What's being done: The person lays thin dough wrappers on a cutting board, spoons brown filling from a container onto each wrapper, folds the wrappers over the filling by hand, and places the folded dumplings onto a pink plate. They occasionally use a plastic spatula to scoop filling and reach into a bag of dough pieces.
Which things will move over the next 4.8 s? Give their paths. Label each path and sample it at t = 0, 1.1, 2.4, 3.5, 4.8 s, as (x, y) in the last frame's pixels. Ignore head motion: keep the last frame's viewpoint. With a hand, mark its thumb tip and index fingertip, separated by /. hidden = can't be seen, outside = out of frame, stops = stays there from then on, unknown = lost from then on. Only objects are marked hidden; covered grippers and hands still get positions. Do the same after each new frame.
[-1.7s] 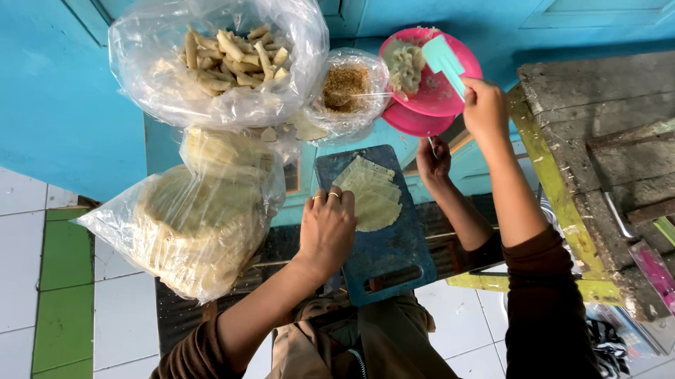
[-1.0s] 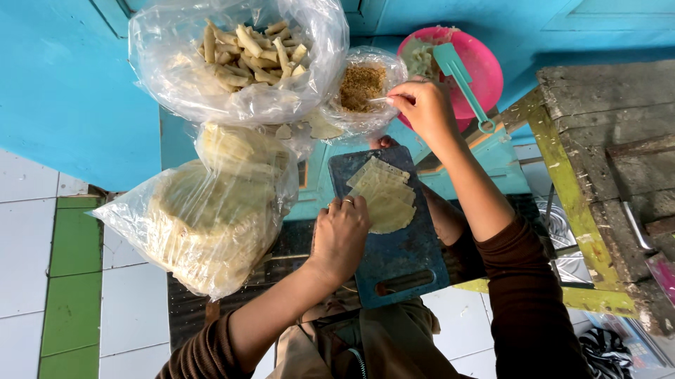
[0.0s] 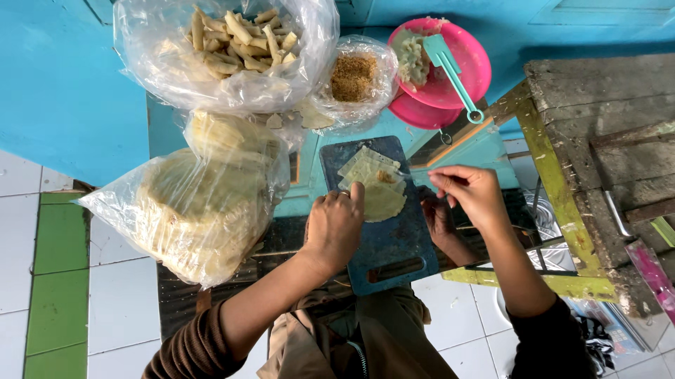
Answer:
small clear plastic spoon: (407, 176) (394, 120) (358, 96) stops
left hand: (347, 220)/(352, 197) (364, 219)/(350, 191) (358, 217)/(365, 215) (359, 218)/(371, 215) (364, 206)/(360, 202)
right hand: (435, 179)/(431, 173) (422, 130)/(426, 121) (385, 219)/(386, 204) (398, 208)/(410, 200) (375, 207)/(384, 187)

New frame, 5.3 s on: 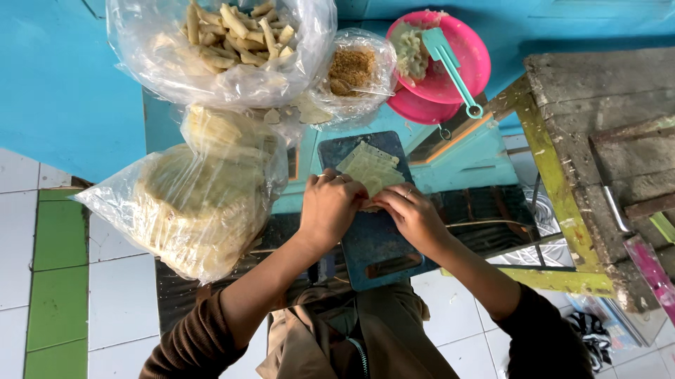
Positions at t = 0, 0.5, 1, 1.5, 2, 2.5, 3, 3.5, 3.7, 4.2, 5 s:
thin pale dough wrapper: (370, 198) (368, 194) (367, 197) (363, 188) (366, 190) (365, 185) (365, 171) (380, 166) (401, 132) hidden hidden
left hand: (365, 201)/(360, 196) (362, 196)/(358, 194) (365, 196)/(360, 191) (362, 191)/(356, 187) (359, 193)/(360, 191) (356, 182)/(343, 170) (368, 194)/(349, 172) (369, 197)/(354, 189) (374, 197)/(362, 187) (371, 197)/(359, 186) (368, 197)/(360, 191)
right hand: (379, 205)/(379, 198) (377, 195)/(379, 188) (374, 199)/(375, 191) (370, 192)/(372, 183) (374, 193)/(375, 184) (373, 183)/(377, 175) (398, 174)/(373, 150) (394, 168)/(396, 143) (415, 128)/(418, 115) (335, 31)/(336, 26) (362, 75)/(362, 67)

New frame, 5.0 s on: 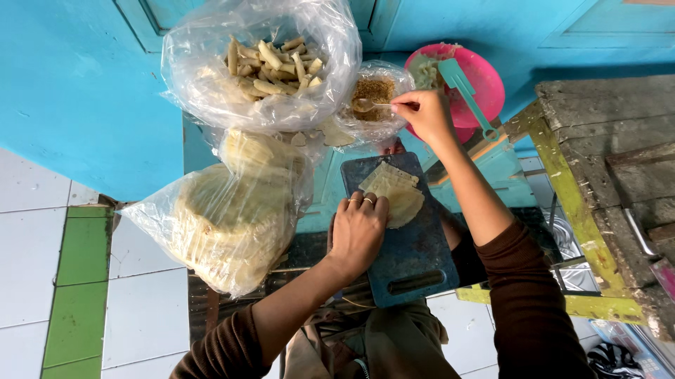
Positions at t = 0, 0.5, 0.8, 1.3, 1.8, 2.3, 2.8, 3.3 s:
small clear plastic spoon: (381, 105) (411, 145) (416, 207) (413, 209) (398, 105) (374, 112) stops
left hand: (386, 216)/(379, 210) (383, 220)/(376, 202) (382, 220)/(377, 203) (377, 221)/(378, 199) (378, 220)/(380, 198) (383, 236)/(380, 201) (379, 233)/(379, 223) (378, 229)/(381, 226)
right hand: (381, 100)/(381, 93) (432, 151)/(429, 143) (443, 208)/(438, 203) (444, 214)/(440, 210) (415, 105)/(417, 97) (411, 205)/(421, 196) (401, 215)/(406, 204) (405, 223)/(395, 212)

